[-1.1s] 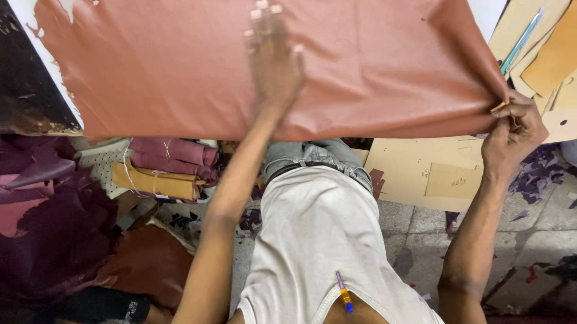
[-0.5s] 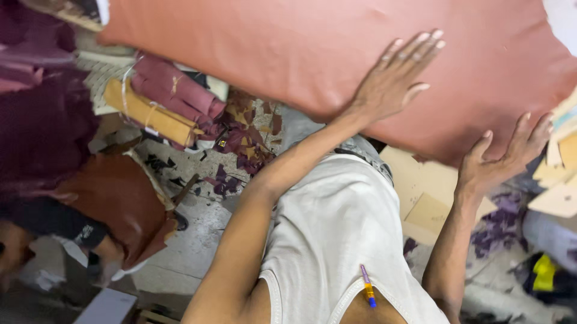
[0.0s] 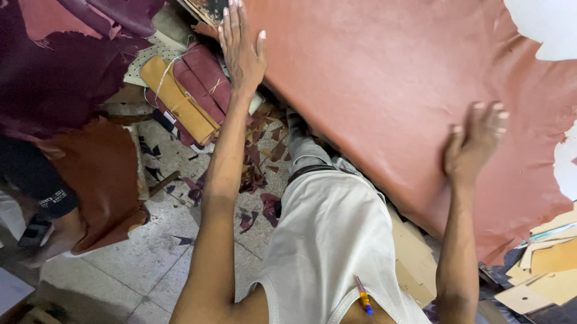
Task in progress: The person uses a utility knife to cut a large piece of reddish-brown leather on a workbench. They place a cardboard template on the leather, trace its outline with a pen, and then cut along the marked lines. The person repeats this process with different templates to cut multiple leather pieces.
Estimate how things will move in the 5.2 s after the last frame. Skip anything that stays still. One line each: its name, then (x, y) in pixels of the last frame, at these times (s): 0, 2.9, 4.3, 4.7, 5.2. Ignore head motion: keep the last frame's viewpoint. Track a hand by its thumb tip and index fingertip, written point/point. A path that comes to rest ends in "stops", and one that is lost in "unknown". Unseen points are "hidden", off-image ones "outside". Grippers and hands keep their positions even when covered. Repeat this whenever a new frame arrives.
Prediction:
large reddish-brown leather hide: (410, 95) outside stops
large beige cardboard template: hidden (538, 178) (388, 100) stops
left hand: (267, 31)/outside (263, 41)/(250, 11) (277, 62)/(271, 23) (268, 57)/(267, 20) (272, 83)/(268, 16)
right hand: (454, 127)/(478, 107) outside (449, 185)/(477, 184) (449, 190)/(462, 186) (440, 189)/(449, 188)

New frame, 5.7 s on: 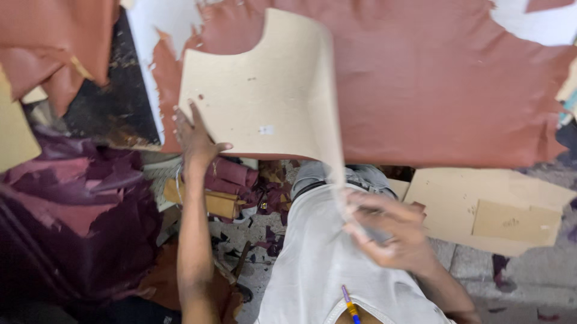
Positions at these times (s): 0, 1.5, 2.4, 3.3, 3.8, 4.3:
large beige cardboard template: (284, 99) (328, 87) (346, 83) (334, 91) (312, 88) (339, 85)
left hand: (232, 147)/(189, 101) (224, 141)/(211, 133) (238, 143)/(236, 138) (265, 143)/(226, 120) (266, 142)/(231, 119) outside
right hand: (356, 225)/(360, 211) (416, 128)/(430, 110) (444, 138)/(457, 121) (444, 149)/(457, 134) (466, 124)/(470, 112) (478, 30)/(490, 33)

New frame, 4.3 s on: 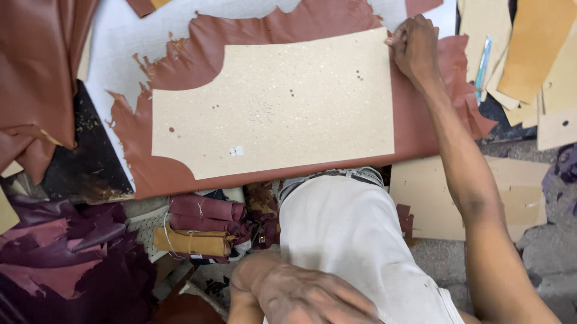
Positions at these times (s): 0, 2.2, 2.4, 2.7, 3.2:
large reddish-brown leather hide: (298, 27) (233, 75) (224, 66) (215, 59) (212, 61)
large beige cardboard template: (279, 108) (269, 104) (269, 104) (269, 104) (295, 99)
left hand: outside (158, 105)/(153, 96) (155, 91)/(144, 95) (147, 107)/(131, 103) (189, 165)/(181, 159)
right hand: (388, 40)/(398, 41) (406, 72)/(406, 75) (400, 62)/(400, 66) (391, 46)/(392, 48) (407, 114)/(415, 95)

